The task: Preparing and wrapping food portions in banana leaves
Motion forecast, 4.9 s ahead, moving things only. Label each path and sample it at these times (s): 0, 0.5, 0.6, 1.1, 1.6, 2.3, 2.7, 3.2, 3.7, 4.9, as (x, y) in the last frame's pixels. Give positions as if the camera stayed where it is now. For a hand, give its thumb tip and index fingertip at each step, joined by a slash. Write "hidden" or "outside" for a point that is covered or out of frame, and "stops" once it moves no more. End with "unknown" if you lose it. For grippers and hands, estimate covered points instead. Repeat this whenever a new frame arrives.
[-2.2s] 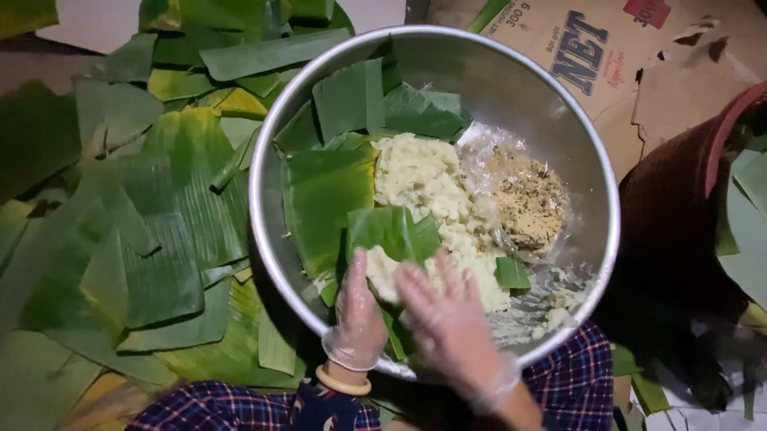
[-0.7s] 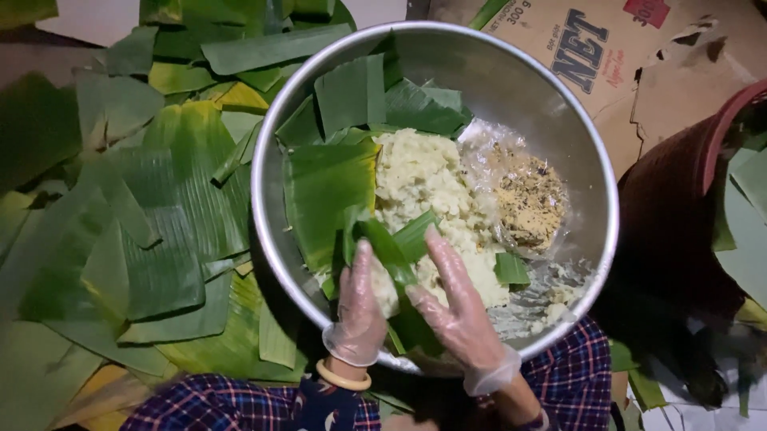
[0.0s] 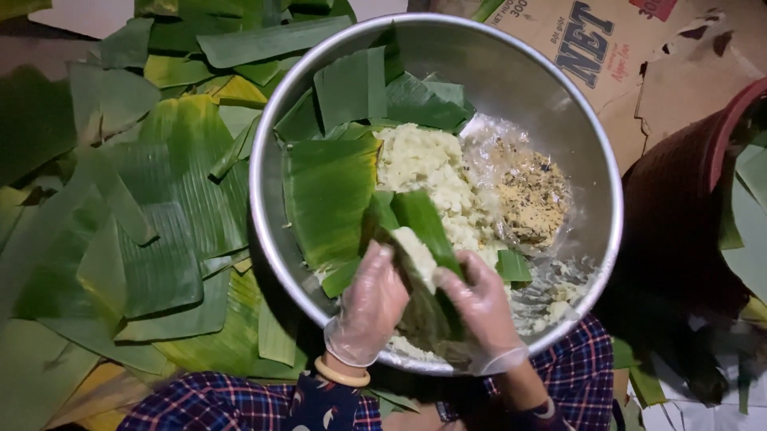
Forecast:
banana leaf wrapper, first parcel: (417, 263) (412, 261) (412, 264) (401, 258) (396, 283) (375, 277) (375, 279) (399, 260) (394, 275) (376, 271)
pale dough portion, first: (415, 257) (403, 261) (405, 264) (401, 270) hidden hidden hidden hidden hidden hidden
left hand: (388, 251)/(408, 223) (370, 260)/(368, 241) (377, 268)/(367, 251) (390, 258)/(399, 263) (391, 255)/(421, 241) (363, 244)/(400, 262) (343, 247)/(386, 257) (393, 278)/(396, 242) (392, 257)/(382, 246) (370, 251)/(401, 266)
right hand: (433, 279)/(434, 263) (422, 285)/(422, 269) (421, 287)/(420, 260) (413, 290)/(416, 282) (410, 291)/(396, 290) (391, 283)/(380, 260) (380, 291)/(380, 279) (412, 274)/(415, 251) (411, 276)/(408, 263) (385, 284)/(387, 281)

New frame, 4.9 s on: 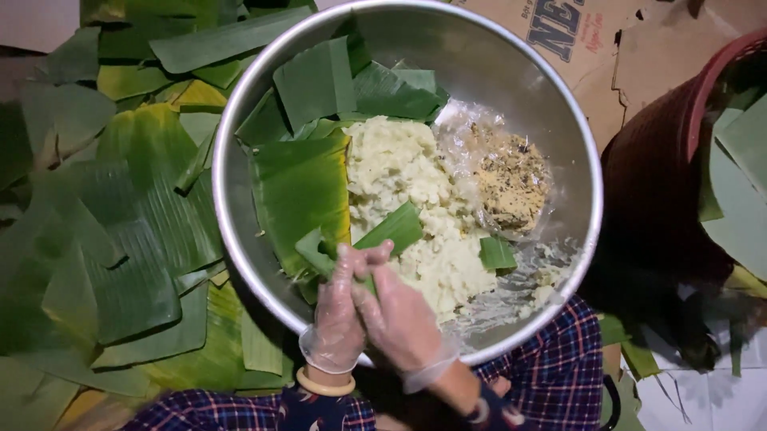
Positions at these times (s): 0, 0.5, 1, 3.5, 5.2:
banana leaf wrapper, first parcel: (350, 273) (378, 286) (382, 268) outside hidden
black-handled scissors: hidden (630, 417) (598, 374) outside hidden
left hand: (340, 253)/(375, 265) (343, 257)/(378, 276) (360, 256)/(360, 243) outside (199, 401)/(189, 351)
right hand: (359, 286)/(365, 281) (432, 301)/(416, 295) (582, 386)/(570, 385) outside/(571, 420) (482, 384)/(441, 352)

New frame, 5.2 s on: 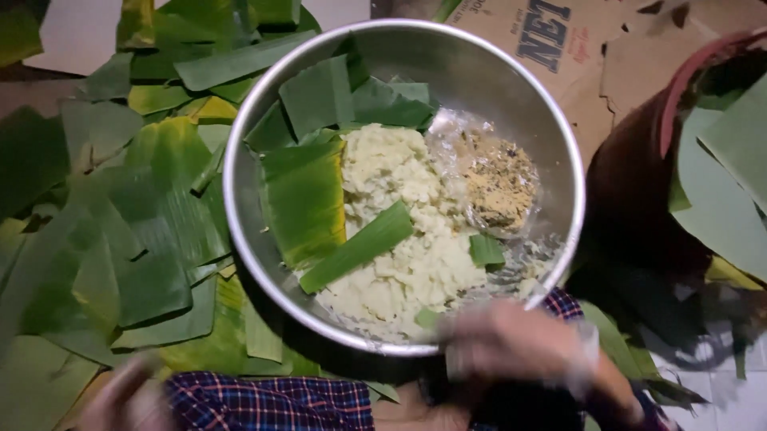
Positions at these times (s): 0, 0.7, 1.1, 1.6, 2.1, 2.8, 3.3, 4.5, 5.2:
curled banana leaf wrapper: (357, 247) (318, 225) (324, 231) (365, 255) (396, 256) (334, 217) (328, 209) stops
pale dough portion, second: hidden hidden hidden hidden hidden hidden hidden (454, 312) (376, 266)
left hand: (209, 372)/(202, 329) (339, 253)/(344, 252) (343, 251)/(347, 234) (379, 271)/(385, 253) (372, 262)/(365, 246) (326, 246)/(312, 230) (314, 238)/(290, 214) (399, 263)/(409, 247) (350, 242)/(370, 249)
right hand: (468, 363)/(431, 336) (442, 340)/(422, 323) (442, 370)/(454, 378) (420, 268)/(421, 267) (412, 259)/(404, 237) (383, 298)/(399, 309) (391, 295)/(401, 305) (446, 280)/(437, 306) (379, 278)/(381, 265)

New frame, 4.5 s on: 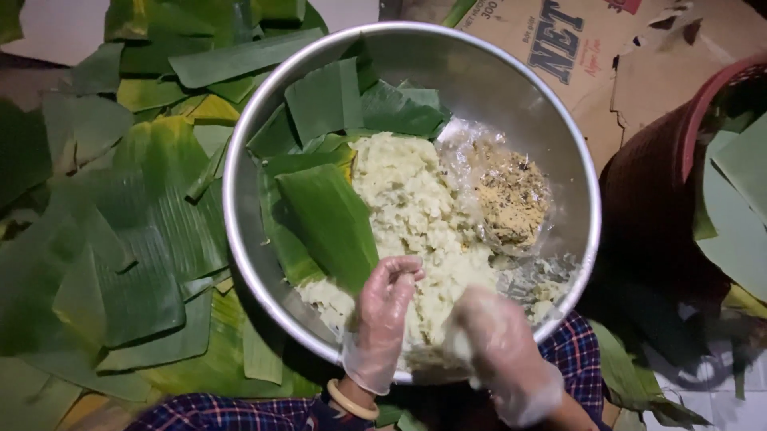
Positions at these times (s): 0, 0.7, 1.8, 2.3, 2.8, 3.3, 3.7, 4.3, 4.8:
pale dough portion, second: (465, 338) (383, 286) (394, 277) (375, 293) (384, 301) (396, 275) (399, 271) (395, 281) (393, 283)
left hand: (407, 283)/(418, 265) (356, 258)/(376, 266) (398, 265)/(412, 252) (381, 280)/(390, 259) (401, 292)/(396, 263) (399, 272)/(396, 249) (369, 254)/(409, 237) (370, 258)/(396, 240) (364, 262)/(391, 250)
right hand: (457, 303)/(446, 329) (387, 300)/(389, 285) (410, 284)/(401, 271) (450, 303)/(452, 298) (488, 195)/(482, 185) (511, 193)/(509, 182) (406, 278)/(399, 279) (453, 243)/(443, 229) (488, 184)/(491, 185)

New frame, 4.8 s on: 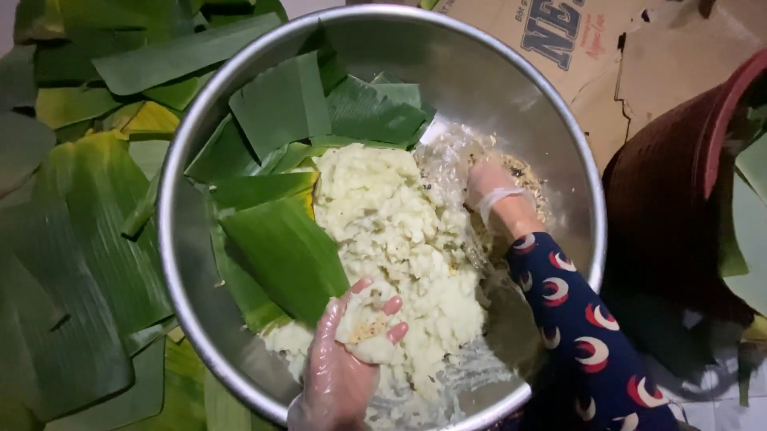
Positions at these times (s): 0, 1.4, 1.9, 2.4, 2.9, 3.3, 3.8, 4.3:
curled banana leaf wrapper: (285, 257) (285, 257) (285, 257) (285, 257) (285, 257) (285, 257) (298, 269) (334, 273)
pale dough portion, second: (369, 326) (360, 332) (360, 367) (348, 342) (346, 329) (380, 362) (376, 364) (392, 353)
left hand: (334, 305)/(366, 284) (342, 327)/(354, 271) (337, 352)/(320, 308) (315, 318)/(330, 286) (363, 327)/(352, 291) (363, 362)/(372, 325) (269, 319)/(271, 290) (320, 312)/(307, 282)
right hand: (479, 191)/(481, 191) (342, 373)/(340, 295) (396, 362)/(372, 331) (367, 382)/(358, 363) (365, 365)/(356, 356) (389, 380)/(407, 284) (370, 347)/(366, 325) (386, 349)/(379, 300)

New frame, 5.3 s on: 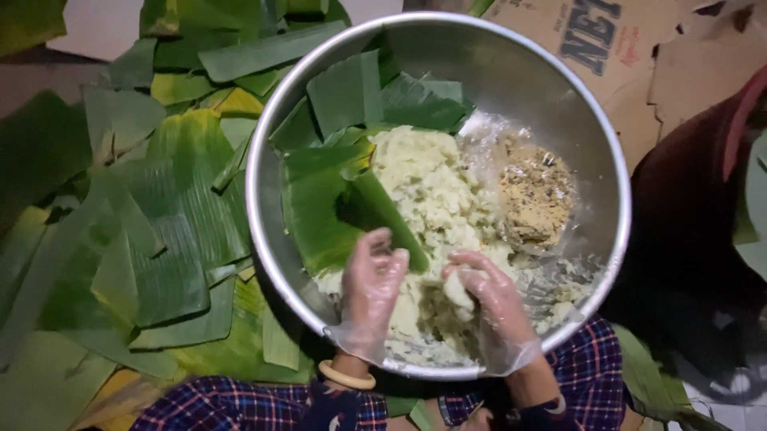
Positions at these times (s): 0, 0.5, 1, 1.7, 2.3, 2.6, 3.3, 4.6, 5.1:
curled banana leaf wrapper: (383, 220) (376, 225) (416, 254) (375, 259) (381, 273) (383, 270) (383, 268) (416, 268) (400, 266)
pale dough portion, second: (459, 291) (439, 285) (450, 292) (382, 267) (385, 279) (385, 267) (381, 280) (418, 265) (400, 269)
left hand: (399, 254)/(381, 231) (403, 233)/(380, 239) (401, 277)/(408, 248) (362, 254)/(386, 229) (357, 257)/(389, 247) (360, 257)/(388, 262) (358, 260)/(384, 248) (398, 269)/(397, 269) (397, 263)/(393, 290)
right hand: (454, 272)/(444, 255) (436, 270)/(430, 259) (438, 274)/(434, 257) (389, 266)/(379, 229) (401, 321)/(384, 281) (412, 322)/(380, 296) (399, 317)/(385, 276) (433, 281)/(429, 268) (413, 293)/(414, 273)

